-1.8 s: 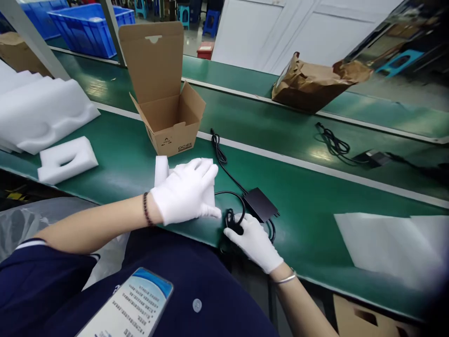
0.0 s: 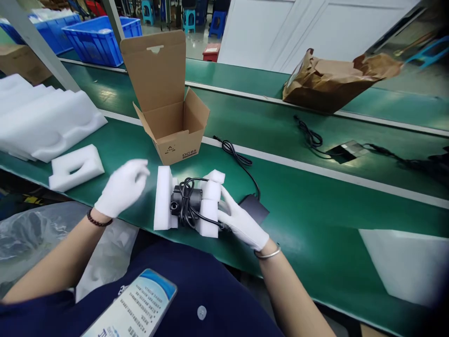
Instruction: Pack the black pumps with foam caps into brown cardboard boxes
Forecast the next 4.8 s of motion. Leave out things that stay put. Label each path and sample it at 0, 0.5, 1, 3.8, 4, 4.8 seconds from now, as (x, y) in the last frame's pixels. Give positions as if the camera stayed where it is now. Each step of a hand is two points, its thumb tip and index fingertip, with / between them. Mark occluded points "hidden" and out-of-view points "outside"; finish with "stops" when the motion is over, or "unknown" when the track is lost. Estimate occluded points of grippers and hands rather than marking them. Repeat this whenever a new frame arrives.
black pump with cable: hidden (191, 137) (171, 119) hidden hidden hidden
white slotted foam cap: (164, 198) (155, 132) (147, 113) (194, 165) stops
white foam cap with round hole: hidden (221, 120) (187, 107) (211, 165) stops
black power adapter with cord: (254, 209) (235, 197) (193, 175) (205, 185) (207, 172) (196, 156)
left hand: (157, 177)/(162, 176) (160, 151)/(162, 138) (147, 123)/(144, 115) (201, 187)/(200, 174) (203, 182)/(197, 168) (206, 147)/(210, 140)

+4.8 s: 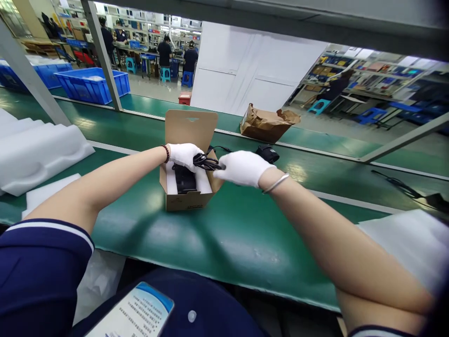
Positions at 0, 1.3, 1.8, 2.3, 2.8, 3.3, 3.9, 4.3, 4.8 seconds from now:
brown cardboard box: (189, 183) (189, 183) (189, 183) (189, 183) (205, 173) (199, 185) (200, 182) stops
black power adapter with cord: (185, 179) (194, 184) (194, 184) hidden hidden hidden hidden hidden hidden
left hand: (194, 171)/(196, 165) (190, 177)/(205, 169) (201, 186)/(210, 169) (191, 166)/(187, 145) (200, 198)/(203, 180) (188, 189)/(178, 166) (189, 202)/(186, 185) (189, 202)/(188, 190) (197, 206)/(184, 192)
right hand: (214, 171)/(221, 172) (197, 184)/(205, 185) unknown

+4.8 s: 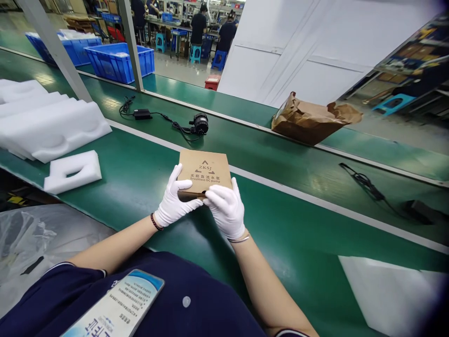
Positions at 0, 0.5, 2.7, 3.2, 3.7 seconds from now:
brown cardboard box: (204, 175) (204, 168) (215, 123) stops
brown cardboard box: hidden hidden hidden (223, 174) (213, 236)
left hand: (199, 203)/(187, 185) (196, 190)/(189, 180) (255, 262)/(275, 204) (223, 145)/(211, 127) (211, 197)/(209, 203)
right hand: (206, 201)/(204, 198) (202, 190)/(206, 180) unknown

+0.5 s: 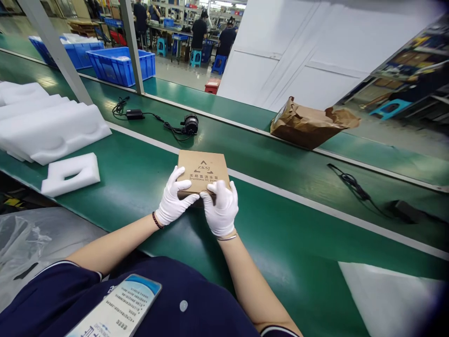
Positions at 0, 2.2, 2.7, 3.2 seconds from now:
brown cardboard box: (203, 173) (213, 129) stops
brown cardboard box: hidden hidden (222, 180) (212, 243)
left hand: (194, 195)/(188, 184) (253, 271)/(274, 210) (222, 151)/(209, 132) (209, 204)/(207, 209)

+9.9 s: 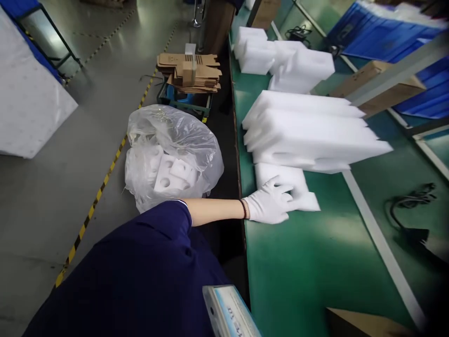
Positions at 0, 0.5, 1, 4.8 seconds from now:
white slotted foam cap: (288, 186) (329, 190) (389, 195) hidden

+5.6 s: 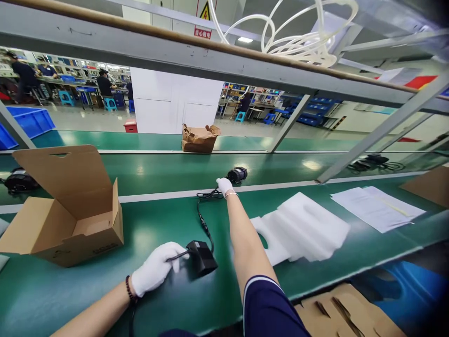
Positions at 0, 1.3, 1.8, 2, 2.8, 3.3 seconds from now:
white foam cap with round hole: (269, 240) (253, 237) (170, 234) (174, 236) (129, 283) (132, 275)
black pump with cable: (237, 175) (145, 251) (114, 276) (107, 291) (74, 292) (98, 288)
black power adapter with cord: (201, 257) (232, 265) stops
left hand: (172, 264)/(176, 275) (131, 261)/(129, 243) (109, 274)/(101, 280) (114, 272)/(103, 273) (53, 299)/(54, 307) (101, 291)/(96, 298)
right hand: (217, 175)/(219, 178) (229, 233)/(240, 242) (162, 246)/(170, 233) (164, 244)/(171, 232) (129, 253)/(121, 268) (132, 246)/(123, 264)

